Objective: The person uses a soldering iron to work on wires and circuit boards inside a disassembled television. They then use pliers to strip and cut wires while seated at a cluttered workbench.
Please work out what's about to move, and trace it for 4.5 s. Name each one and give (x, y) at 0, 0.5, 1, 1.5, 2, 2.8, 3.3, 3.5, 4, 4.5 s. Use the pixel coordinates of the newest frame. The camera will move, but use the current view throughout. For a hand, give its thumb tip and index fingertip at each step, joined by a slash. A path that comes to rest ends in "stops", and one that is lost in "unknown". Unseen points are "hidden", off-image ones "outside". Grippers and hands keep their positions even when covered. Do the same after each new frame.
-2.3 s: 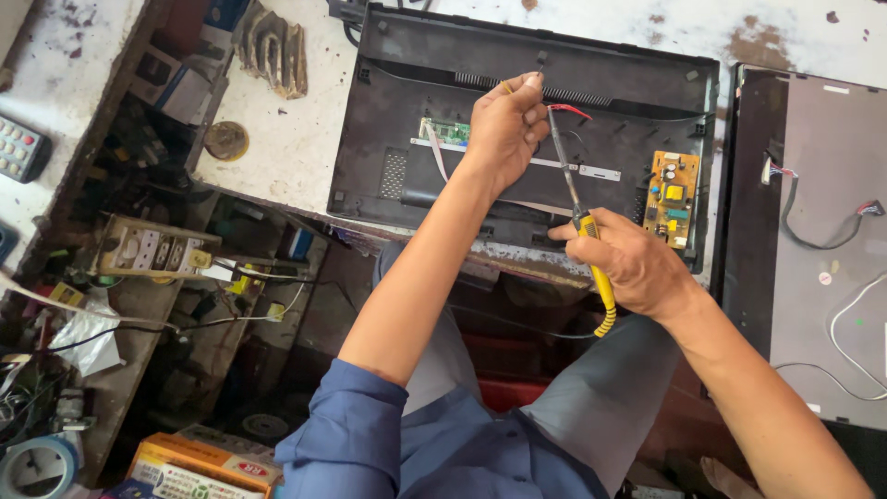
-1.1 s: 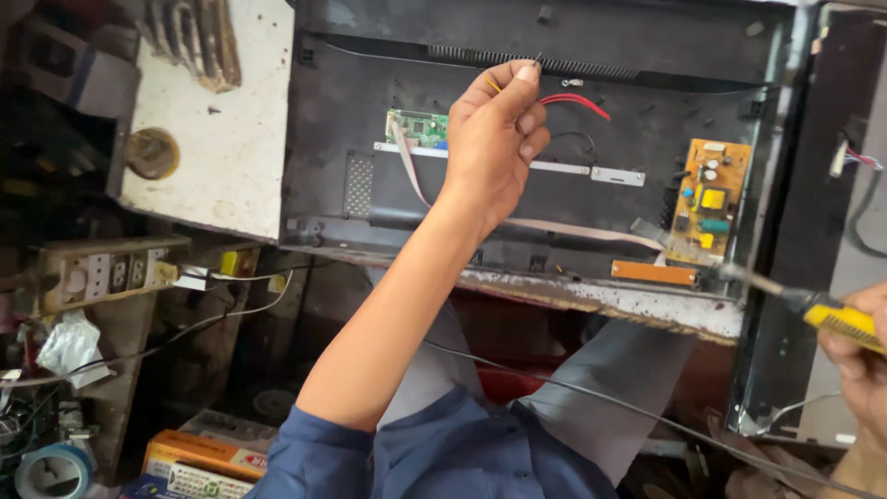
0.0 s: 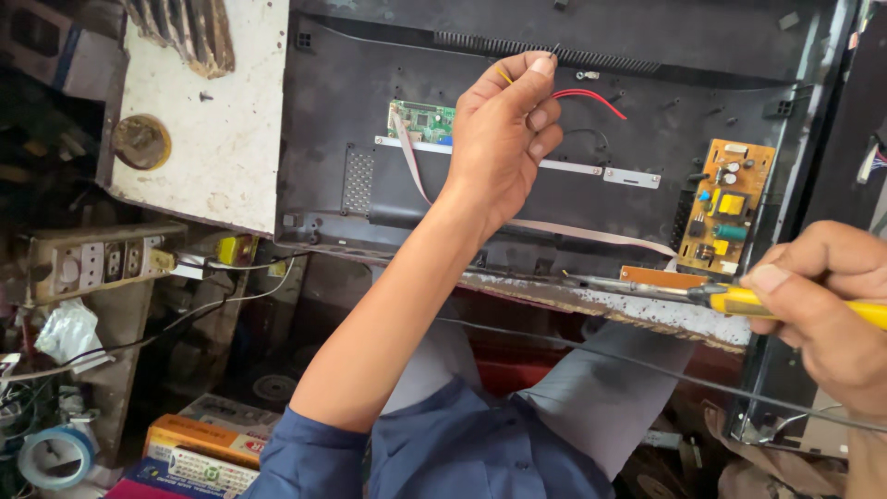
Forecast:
yellow-handled soldering iron: (721, 297) (820, 373) (812, 415) (854, 369) (860, 338) (748, 242) (753, 224) stops
yellow wire: (504, 75) (569, 104) (569, 104) (569, 104) hidden hidden hidden hidden hidden hidden
red wires: (585, 93) (585, 93) (585, 93) (585, 93) (612, 94) hidden hidden hidden hidden hidden
left hand: (544, 64)/(547, 65) (581, 135)/(558, 50) (629, 368)/(638, 359) (554, 262)/(554, 243) (592, 67)/(582, 66) (634, 104)/(635, 89) (632, 98)/(628, 96) stops
right hand: (775, 277)/(770, 292) outside/(873, 405) outside/(878, 454) outside outside (762, 255)/(773, 245) (790, 230)/(775, 241) (791, 230)/(774, 240) (787, 230)/(776, 237) (784, 232)/(774, 241)

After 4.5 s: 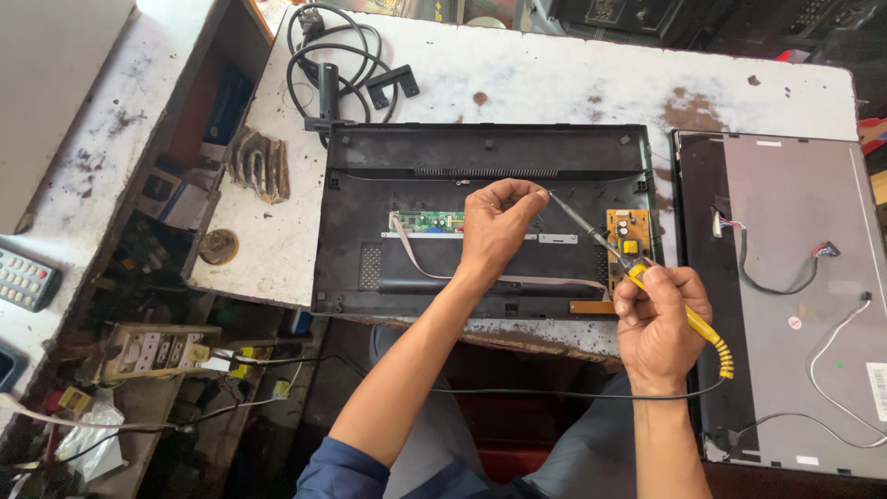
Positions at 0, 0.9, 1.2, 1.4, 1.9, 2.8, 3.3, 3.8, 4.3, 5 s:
yellow-handled soldering iron: (636, 272) (635, 272) (655, 269) (669, 247) (611, 177) (749, 312) (659, 268) (646, 268) stops
left hand: (542, 195)/(543, 196) (542, 196)/(545, 193) (545, 198)/(546, 199) (547, 203)/(547, 205) (545, 214)/(550, 208) (531, 202)/(546, 188) (539, 192)/(534, 194) stops
right hand: (658, 273)/(655, 281) (654, 273)/(653, 278) (685, 269)/(672, 263) (644, 222)/(635, 206) (560, 210)/(578, 206) (682, 339)/(695, 344) (699, 274)/(681, 261) (673, 268)/(668, 269) (666, 259)/(663, 271) (667, 260)/(663, 275)

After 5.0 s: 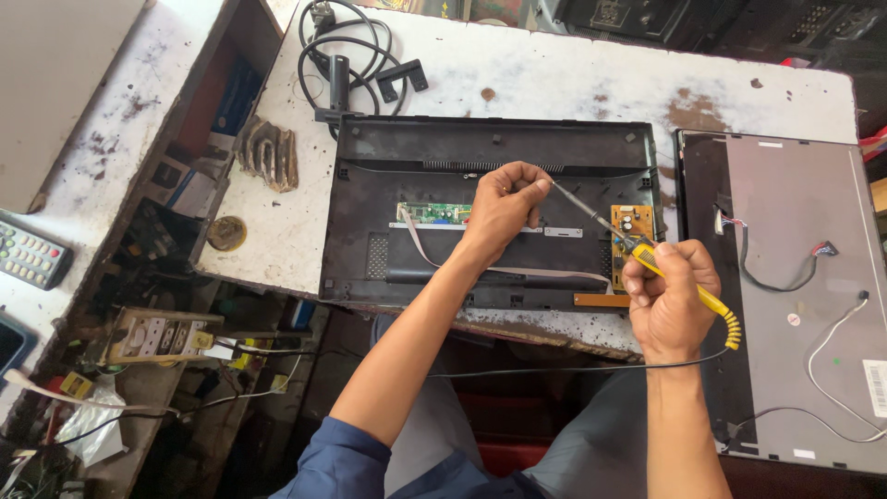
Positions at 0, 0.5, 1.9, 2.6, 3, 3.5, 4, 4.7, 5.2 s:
yellow-handled soldering iron: (642, 252) (641, 250) (611, 174) (715, 304) (719, 259) (638, 242) stops
red wires: hidden hidden (489, 192) (532, 177) (531, 176) (546, 170) (546, 172) (554, 175) (554, 174)
left hand: (546, 182)/(548, 185) (546, 182)/(549, 185) (538, 202)/(544, 195) (522, 180)/(532, 160) (530, 177)/(530, 170) (546, 176)/(542, 174) (547, 178)/(540, 178) (551, 181)/(549, 178) (551, 181)/(548, 178)
right hand: (667, 247)/(664, 262) (668, 247)/(663, 262) (585, 200)/(586, 192) (658, 326)/(685, 334) (692, 299)/(697, 275) (650, 242)/(651, 236) (656, 239)/(654, 239) stops

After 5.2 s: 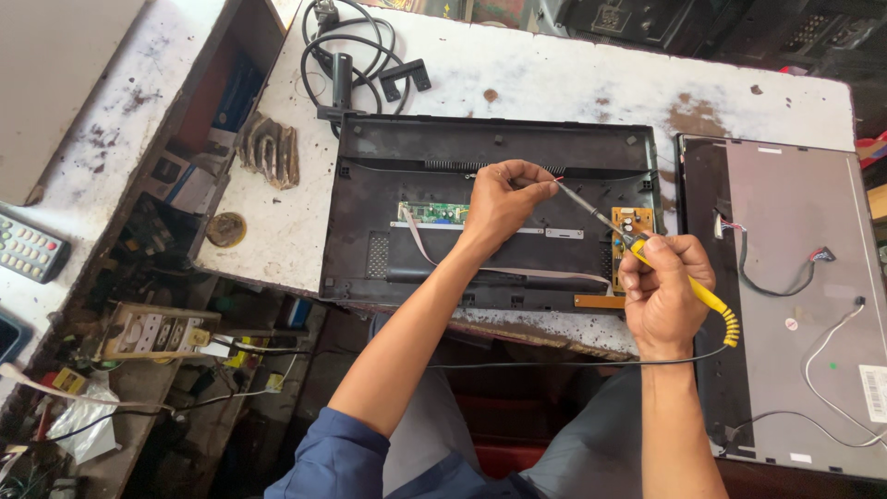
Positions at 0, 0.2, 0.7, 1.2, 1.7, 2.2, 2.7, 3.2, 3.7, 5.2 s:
yellow-handled soldering iron: (639, 247) (638, 246) (636, 246) (636, 208) (602, 180) (689, 190) (697, 286) (633, 245) (629, 245) (604, 185)
red wires: (556, 179) (556, 180) (554, 179) (554, 194) (556, 204) (553, 193) (538, 184) (536, 186) (536, 190) (554, 203)
left hand: (552, 186)/(549, 182) (552, 185)/(549, 182) (550, 186)/(547, 182) (556, 197)/(553, 194) (552, 205)/(553, 202) (540, 199)/(543, 193) (536, 190)/(526, 183) (535, 190)/(533, 190) (535, 192)/(534, 195) (545, 203)/(545, 197)
right hand: (657, 241)/(655, 248) (656, 241)/(655, 249) (654, 241)/(653, 249) (608, 191)/(603, 178) (566, 199)/(575, 191) (638, 204)/(649, 206) (730, 311)/(680, 284) (653, 238)/(645, 237) (648, 238)/(640, 237) (568, 204)/(573, 189)

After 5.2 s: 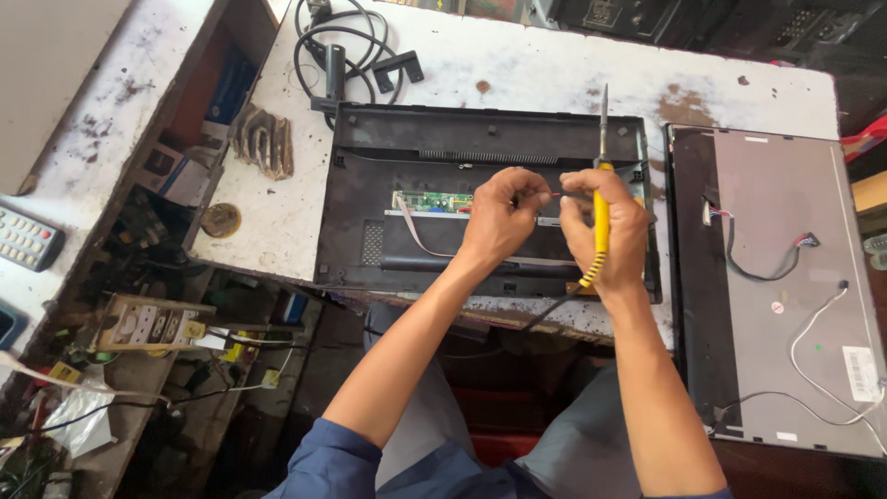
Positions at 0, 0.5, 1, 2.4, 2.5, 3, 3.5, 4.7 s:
yellow-handled soldering iron: (603, 177) (622, 173) (724, 327) (299, 304) (321, 346) (368, 437) (374, 443) (427, 443)
blue-handled cutting pliers: hidden hidden hidden hidden hidden hidden (474, 347) (569, 394)
red wires: (552, 195) (476, 201) (476, 218) stops
left hand: (543, 195)/(543, 190) (531, 205)/(543, 193) (554, 194)/(535, 126) (300, 341)/(310, 326) (328, 376)/(332, 361) (378, 457)/(389, 447) (385, 461)/(393, 453) (432, 461)/(425, 462)
right hand: (566, 197)/(571, 181) (587, 199)/(593, 190) (658, 362)/(688, 356) (432, 369)/(420, 361) (443, 375)/(435, 364) (487, 308)/(497, 297) (472, 353)/(477, 346) (587, 392)/(570, 387)

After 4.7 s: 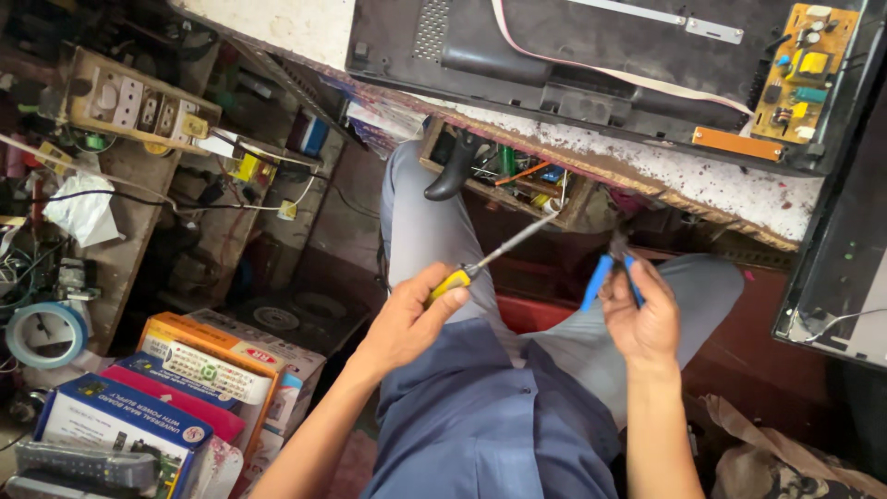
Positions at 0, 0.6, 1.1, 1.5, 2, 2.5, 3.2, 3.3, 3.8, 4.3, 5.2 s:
yellow-handled soldering iron: (462, 277) (534, 269) (543, 265) (529, 247) (538, 245) (557, 258) (550, 250) (552, 250) (544, 252) (542, 247) (534, 236)
blue-handled cutting pliers: (617, 261) (666, 281) (663, 281) (703, 283) (679, 263) (683, 253) (745, 252) (760, 252) (753, 244) (757, 236) (730, 239)
left hand: (466, 294)/(455, 296) (532, 283)/(523, 273) (540, 279)/(531, 262) (526, 260)/(518, 248) (535, 260)/(525, 243) (553, 271)/(545, 256) (540, 261)/(540, 245) (540, 259)/(542, 242) (531, 247)/(528, 260) (535, 238)/(527, 260) (526, 226)/(530, 242)
right hand: (639, 261)/(619, 253) (694, 297)/(669, 268) (660, 288)/(667, 265) (710, 296)/(709, 261) (665, 268)/(688, 246) (666, 256)/(690, 234) (723, 240)/(738, 226) (731, 240)/(746, 225) (728, 233)/(735, 233) (731, 229)/(738, 235) (707, 232)/(709, 239)

